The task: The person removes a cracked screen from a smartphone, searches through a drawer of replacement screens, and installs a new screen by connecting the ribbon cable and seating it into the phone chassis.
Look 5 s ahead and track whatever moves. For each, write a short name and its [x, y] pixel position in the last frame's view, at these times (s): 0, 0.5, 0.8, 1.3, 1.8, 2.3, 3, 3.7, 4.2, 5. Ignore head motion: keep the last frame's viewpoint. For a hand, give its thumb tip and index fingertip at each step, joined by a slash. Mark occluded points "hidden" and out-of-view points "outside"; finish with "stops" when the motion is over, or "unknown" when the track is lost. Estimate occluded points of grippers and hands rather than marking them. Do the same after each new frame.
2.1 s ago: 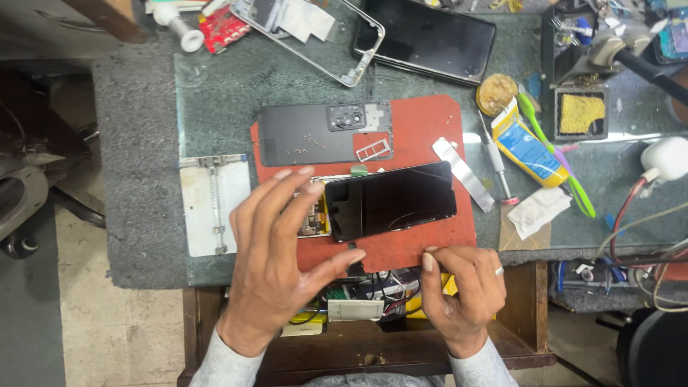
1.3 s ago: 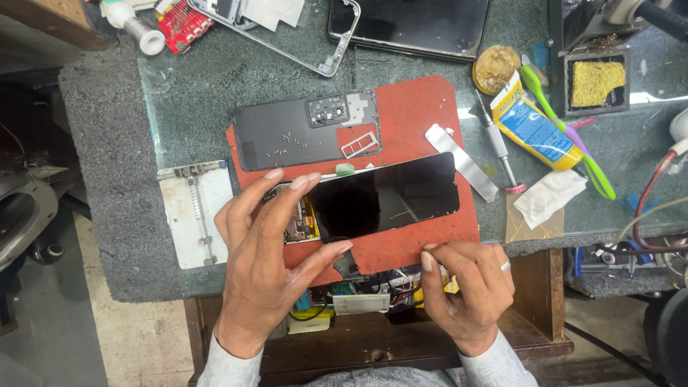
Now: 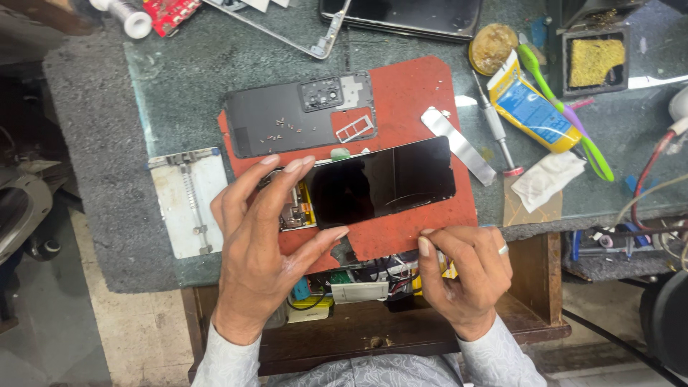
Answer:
left hand: [343, 236]/[297, 167] [320, 278]/[247, 208] [239, 280]/[231, 261] [261, 307]/[249, 284] [269, 297]/[259, 276] [264, 259]/[261, 247] [266, 334]/[262, 301] [278, 312]/[269, 278] unknown
right hand: [424, 234]/[430, 234] [419, 265]/[426, 272] [420, 303]/[427, 308] [437, 334]/[444, 340] [440, 331]/[447, 337] [439, 325]/[446, 331] [439, 321]/[444, 327] [434, 324]/[438, 333] [435, 326]/[440, 334] [442, 341]/[445, 346]

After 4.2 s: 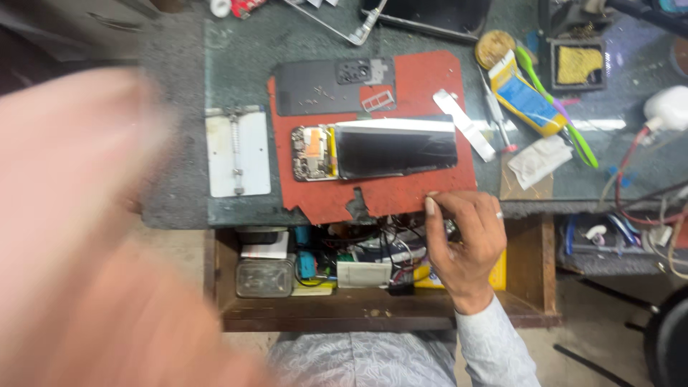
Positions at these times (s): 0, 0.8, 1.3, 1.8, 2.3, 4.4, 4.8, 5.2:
cracked black phone screen: [398, 152] [398, 152] [398, 152] [401, 147] outside hidden hidden outside
stack of old phones and earbud cases: hidden hidden hidden hidden hidden hidden outside [220, 44]
left hand: [312, 212]/[259, 103] outside [168, 282]/[106, 203] [282, 235]/[262, 206] [282, 226]/[272, 203] [256, 227]/[246, 198] [81, 155]/[82, 120] [120, 78]/[118, 36]
right hand: [434, 201]/[437, 199] [438, 209]/[440, 215] [389, 197]/[404, 133] [381, 184]/[389, 92] [433, 1]/outside unknown

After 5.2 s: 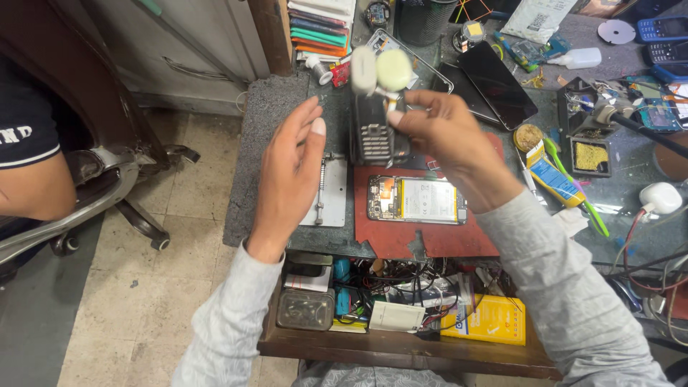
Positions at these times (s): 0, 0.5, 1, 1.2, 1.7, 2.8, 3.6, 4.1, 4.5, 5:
stack of old phones and earbud cases: [378, 113] [346, 122] [349, 124] [345, 126] [329, 127] [332, 129] [334, 127] [333, 122] [341, 120] [332, 125]
white metal circuit board holder: [327, 193] [327, 193] [322, 210] [320, 232] [325, 236] stops
gray phone back panel: [419, 159] [419, 159] [419, 159] [419, 159] [419, 159] [391, 148] [397, 148] [402, 146] [424, 148] [431, 151]
left hand: [320, 126]/[314, 98] [322, 92]/[332, 78] [314, 182]/[320, 149] [313, 196]/[314, 156] [320, 110]/[307, 75] [354, 150]/[313, 78] [363, 147]/[314, 79] [365, 139]/[316, 76] [380, 126]/[326, 68] unknown
right hand: [388, 111]/[383, 99] [351, 114]/[360, 95] [355, 119]/[361, 100] [351, 121]/[363, 100] [336, 119]/[344, 107] [377, 170]/[384, 128] [392, 171]/[392, 131] [405, 175]/[405, 127] [428, 168]/[428, 123] [473, 209]/[480, 179]

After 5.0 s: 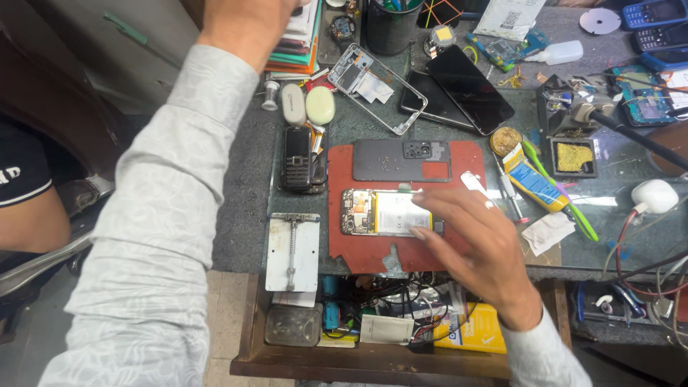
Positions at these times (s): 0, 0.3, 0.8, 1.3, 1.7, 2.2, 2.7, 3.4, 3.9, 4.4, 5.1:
bubble-wrapped screen: hidden hidden [391, 178] [413, 252] [404, 265] [379, 329] [485, 342] [465, 343] stops
right hand: [419, 232]/[422, 201] [450, 241]/[449, 224] [492, 217]/[500, 174] [496, 269]/[496, 267] [476, 270]/[473, 264] [479, 247]/[470, 238] [651, 283]/[656, 276] [396, 316]/[382, 309] [341, 289]/[338, 276] [358, 267]/[360, 251] [357, 271]/[347, 247]

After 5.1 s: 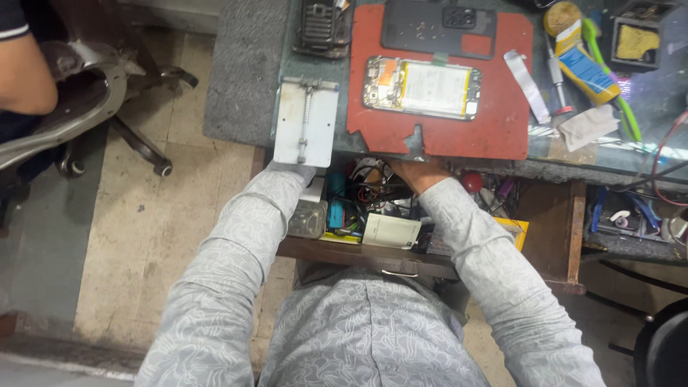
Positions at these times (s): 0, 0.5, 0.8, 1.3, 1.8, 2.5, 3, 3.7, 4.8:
green-backed replacement screen: hidden hidden hidden hidden [420, 173] [431, 191] [428, 186] [482, 223] [476, 227]
left hand: [322, 148]/[320, 130] [323, 146]/[324, 131] [320, 143]/[323, 131] [351, 182]/[359, 172] [395, 153]/[419, 147] [419, 177]/[427, 157] [420, 174]/[430, 165] [473, 213]/[479, 206] [474, 217]/[474, 215]
right hand: [373, 141]/[365, 111] [373, 118]/[377, 97] [388, 139]/[387, 125] [427, 200]/[408, 177] [479, 171]/[481, 126] [474, 163]/[469, 135] [470, 165]/[466, 136] [614, 176]/[593, 167] [633, 172]/[600, 171]

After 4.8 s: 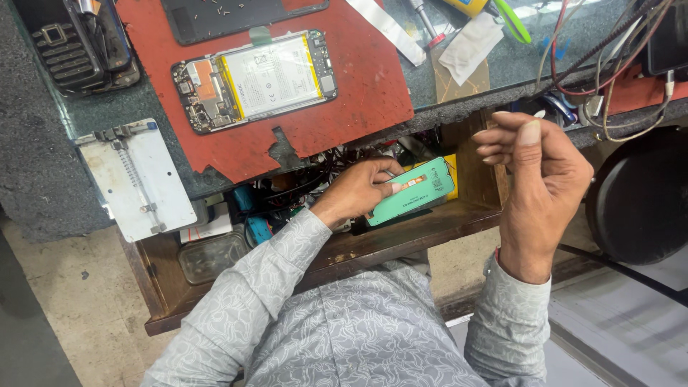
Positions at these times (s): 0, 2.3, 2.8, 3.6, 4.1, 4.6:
green-backed replacement screen: [410, 191] [410, 218] stops
rubber-banded bundle of screens: hidden hidden outside [319, 217] [326, 227] [336, 230]
left hand: [400, 189]/[402, 182] outside outside [329, 242]/[354, 215] [346, 263]/[361, 210] [354, 272]/[358, 194]
right hand: [529, 123]/[498, 123] [348, 162]/[336, 146] [371, 136]/[363, 116] [389, 240]/[383, 226] [373, 225]/[371, 216] [371, 224]/[372, 220]

